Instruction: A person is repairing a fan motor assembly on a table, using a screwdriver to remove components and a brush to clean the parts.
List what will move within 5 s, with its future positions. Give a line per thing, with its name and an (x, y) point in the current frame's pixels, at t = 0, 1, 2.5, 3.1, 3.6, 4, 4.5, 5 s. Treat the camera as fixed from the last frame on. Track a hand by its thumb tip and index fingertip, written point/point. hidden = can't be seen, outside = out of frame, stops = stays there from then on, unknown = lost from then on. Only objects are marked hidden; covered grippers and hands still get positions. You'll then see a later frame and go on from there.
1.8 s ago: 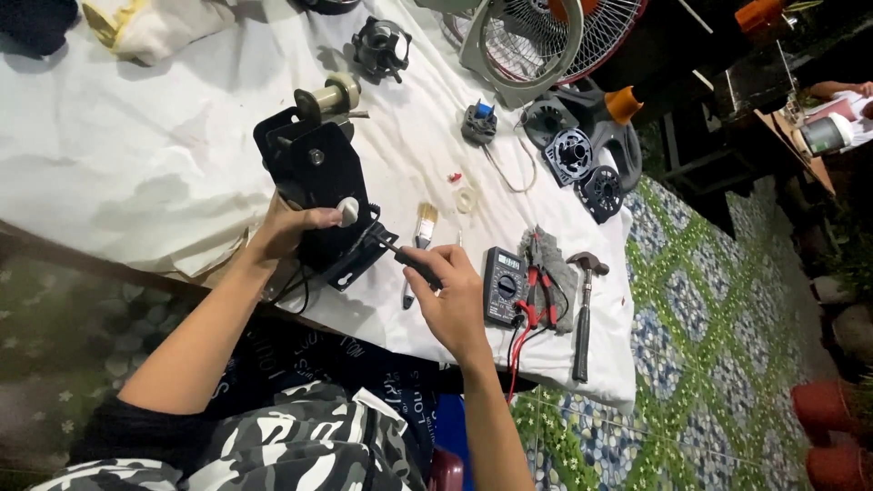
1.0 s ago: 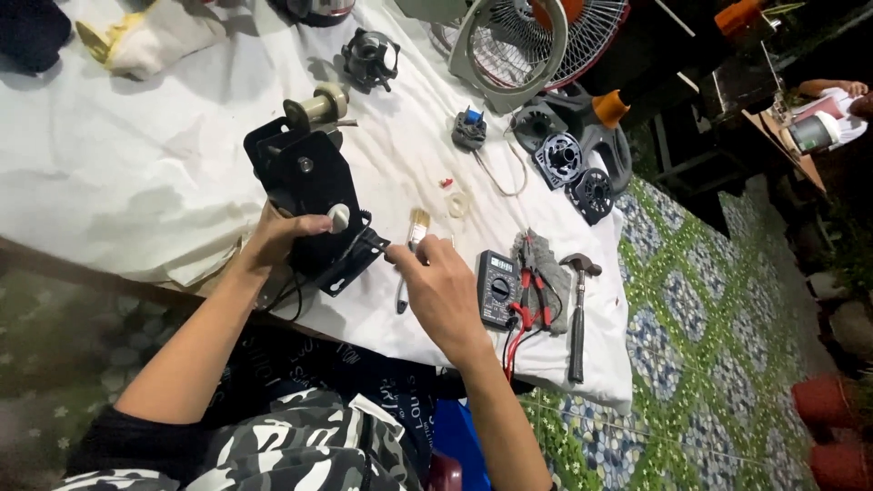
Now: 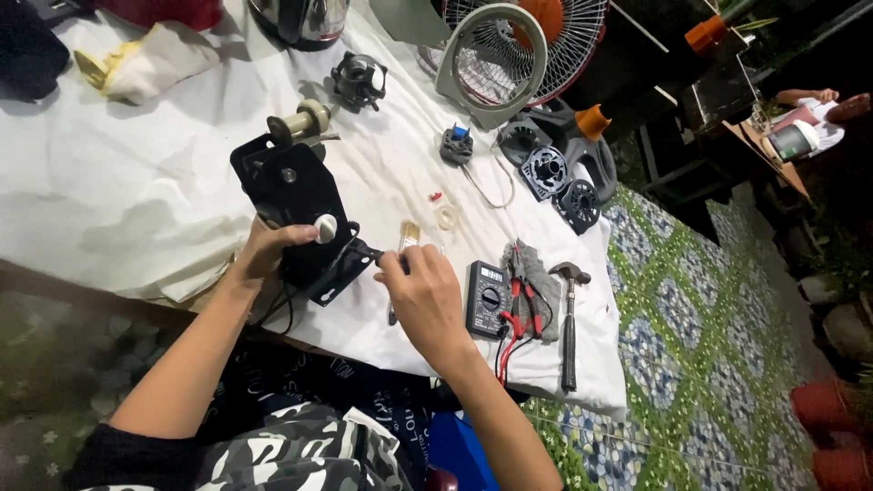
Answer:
black motor assembly with white knob and spool: (297, 202) (283, 203) (272, 195) (282, 198) (281, 197) (310, 219) (324, 234) (336, 250)
black-handled screwdriver: (382, 259) (382, 268) (385, 272) (356, 285) (352, 286) (359, 311) (362, 319) (358, 327)
left hand: (310, 231)/(304, 187) (297, 230)/(291, 209) (273, 230)/(277, 201) (280, 226)/(283, 196) (281, 227)/(281, 196) (334, 254)/(313, 192) (348, 274)/(342, 218) (352, 287)/(351, 232)
right hand: (381, 267)/(390, 259) (384, 281)/(387, 261) (394, 270)/(399, 269) (366, 282)/(372, 280) (360, 283)/(369, 284) (362, 316)/(367, 317) (363, 329)/(370, 315) (364, 331)/(354, 334)

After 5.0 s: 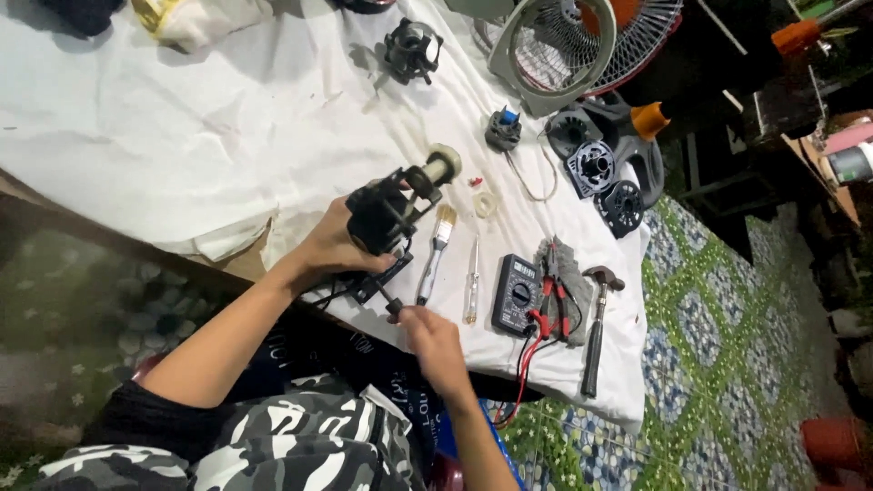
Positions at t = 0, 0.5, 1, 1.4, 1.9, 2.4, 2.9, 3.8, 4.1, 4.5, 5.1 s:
black motor assembly with white knob and spool: (383, 226) (369, 206) (372, 207) (358, 197) (348, 181) (353, 184) (350, 184) (315, 161) (314, 160) (327, 181) (336, 189)
black-handled screwdriver: (394, 307) (390, 304) (388, 301) (422, 281) (418, 275) (415, 260) (414, 260) (432, 255) (430, 277) (445, 279) (409, 226)
left hand: (395, 266)/(400, 210) (388, 258)/(393, 199) (388, 261)/(390, 189) (374, 245)/(366, 166) (356, 215)/(354, 163) (361, 220)/(359, 163) (362, 221)/(359, 163) (310, 151)/(327, 144) (311, 159)/(329, 151) (316, 195)/(317, 191) (325, 220)/(331, 190)
right hand: (401, 312)/(389, 313) (389, 314)/(394, 309) (392, 310)/(397, 296) (414, 286)/(425, 277) (409, 281)/(419, 272) (425, 270)/(427, 257) (422, 273)/(419, 268) (439, 267)/(443, 252) (431, 292)/(440, 273) (439, 285)/(449, 269) (384, 248)/(393, 244)

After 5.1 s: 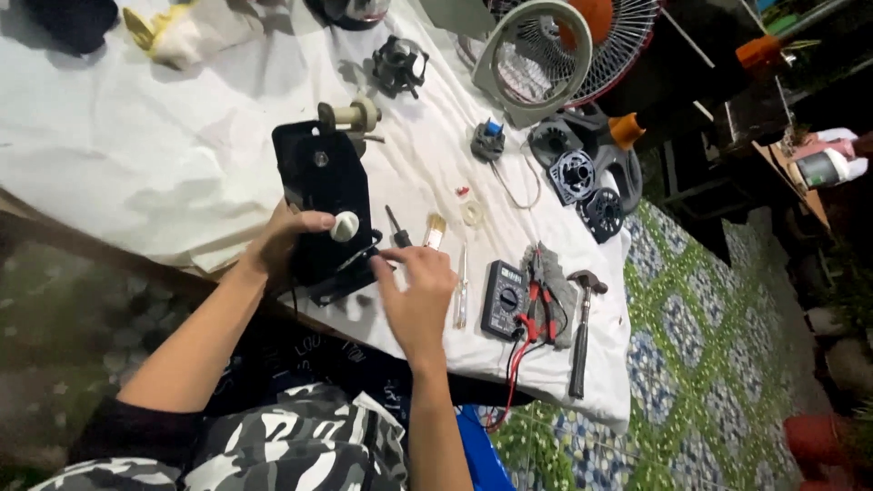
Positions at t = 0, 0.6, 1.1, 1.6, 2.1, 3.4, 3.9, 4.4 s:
black motor assembly with white knob and spool: (329, 202) (350, 203) (366, 193) (352, 194) (358, 194) (342, 164) (372, 194) (370, 206)
black-handled screwdriver: (401, 237) hidden hidden hidden hidden (384, 255) (425, 275) (408, 281)
left hand: (318, 232)/(324, 202) (368, 226)/(361, 180) (385, 228)/(377, 170) (377, 229)/(361, 168) (379, 230)/(359, 162) (369, 195)/(352, 136) (387, 225)/(379, 161) (376, 269)/(355, 165)
right hand: (377, 259)/(386, 256) (386, 259)/(389, 252) (390, 241)/(397, 241) (390, 244)/(393, 244) (388, 253)/(397, 241) (396, 285)/(401, 265) (435, 293)/(440, 280) (427, 295)/(428, 284)

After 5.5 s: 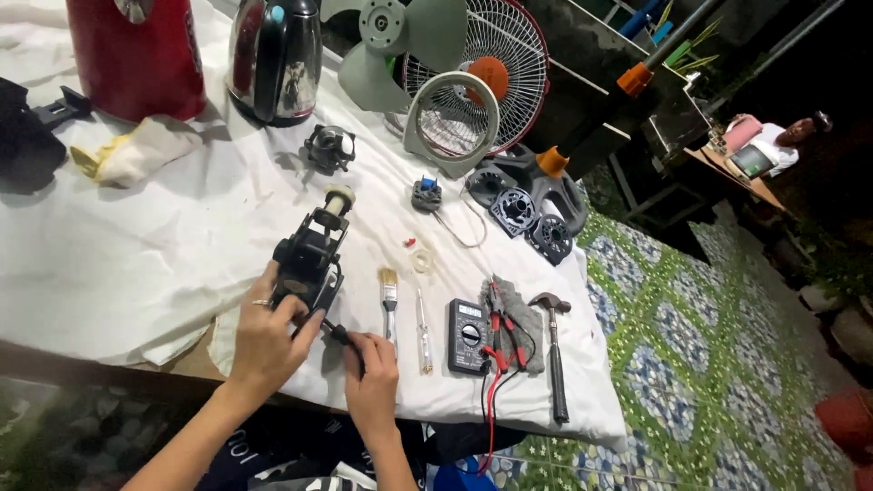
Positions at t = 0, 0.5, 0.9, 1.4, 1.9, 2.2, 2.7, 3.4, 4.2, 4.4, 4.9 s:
black motor assembly with white knob and spool: (310, 262) (312, 258) (310, 258) (280, 247) (289, 248) (291, 250) (290, 250) (290, 253) (304, 261) stops
left hand: (318, 314)/(301, 317) (335, 290)/(291, 280) (340, 293)/(275, 253) (303, 271)/(273, 250) (310, 272)/(289, 252) (310, 271)/(288, 249) (307, 271)/(284, 251) (307, 274)/(285, 252) (323, 286)/(289, 271) stops
right hand: (351, 349)/(349, 335) (341, 352)/(351, 333) (342, 352)/(351, 338) (346, 353)/(353, 339) (354, 350)/(360, 338) (360, 349)/(363, 336) (335, 358)/(342, 339) (327, 344)/(330, 331) (338, 336)/(343, 332) (335, 342)/(337, 340) (336, 344)/(339, 334)

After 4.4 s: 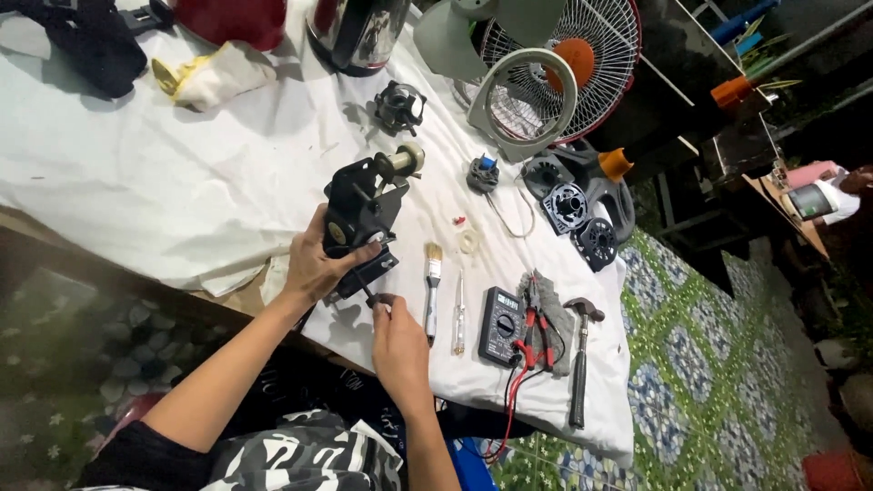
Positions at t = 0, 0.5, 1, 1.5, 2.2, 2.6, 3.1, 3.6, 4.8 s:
black motor assembly with white knob and spool: (363, 218) (364, 221) (365, 225) (367, 220) (360, 205) (358, 199) (362, 200) (362, 201) (367, 205)
black-handled screwdriver: (374, 300) (377, 299) (372, 302) (385, 312) (377, 297) (382, 285) (410, 276) stops
left hand: (380, 248)/(346, 225) (381, 249)/(347, 225) (381, 250)/(346, 225) (384, 243)/(346, 222) (377, 235)/(348, 208) (381, 219)/(351, 203) (384, 218)/(351, 206) (383, 218)/(351, 207) (390, 227)/(352, 212)
right hand: (381, 304)/(381, 302) (381, 306)/(384, 297) (379, 302)/(376, 301) (383, 308)/(370, 293) (372, 307)/(372, 303) (400, 300)/(392, 275) (403, 282)/(413, 267) (401, 280)/(411, 264) (411, 274)/(416, 267)

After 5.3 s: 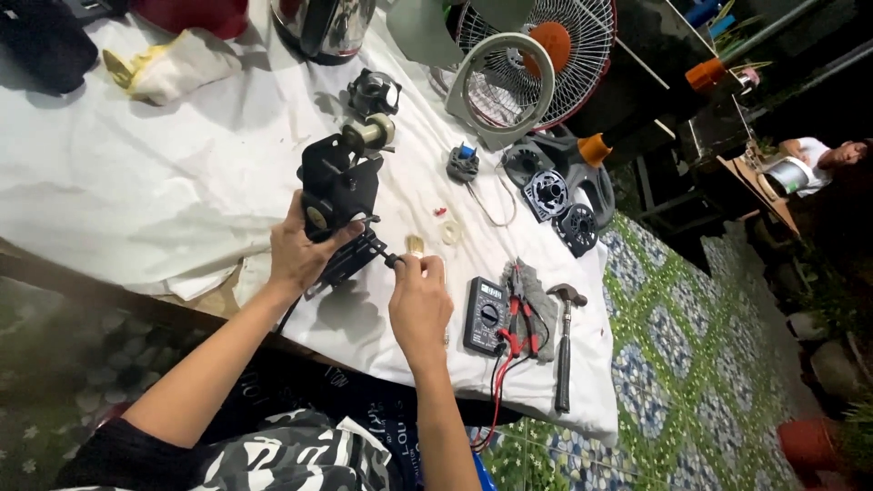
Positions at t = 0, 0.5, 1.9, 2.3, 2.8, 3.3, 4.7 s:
black motor assembly with white knob and spool: (341, 199) (344, 201) (334, 201) (339, 202) (357, 213) (341, 191) (330, 196)
black-handled screwdriver: (391, 261) (395, 262) (391, 265) (393, 273) (394, 273) (402, 274) (410, 276)
left hand: (365, 221)/(325, 206) (367, 224)/(326, 207) (359, 220)/(316, 208) (361, 224)/(318, 210) (372, 251)/(339, 204) (362, 223)/(330, 198) (349, 233)/(322, 200)
right hand: (396, 270)/(406, 261) (404, 270)/(409, 267) (396, 269)/(400, 275) (397, 284)/(401, 270) (395, 290)/(405, 271) (405, 283)/(408, 273) (366, 250)/(377, 240)

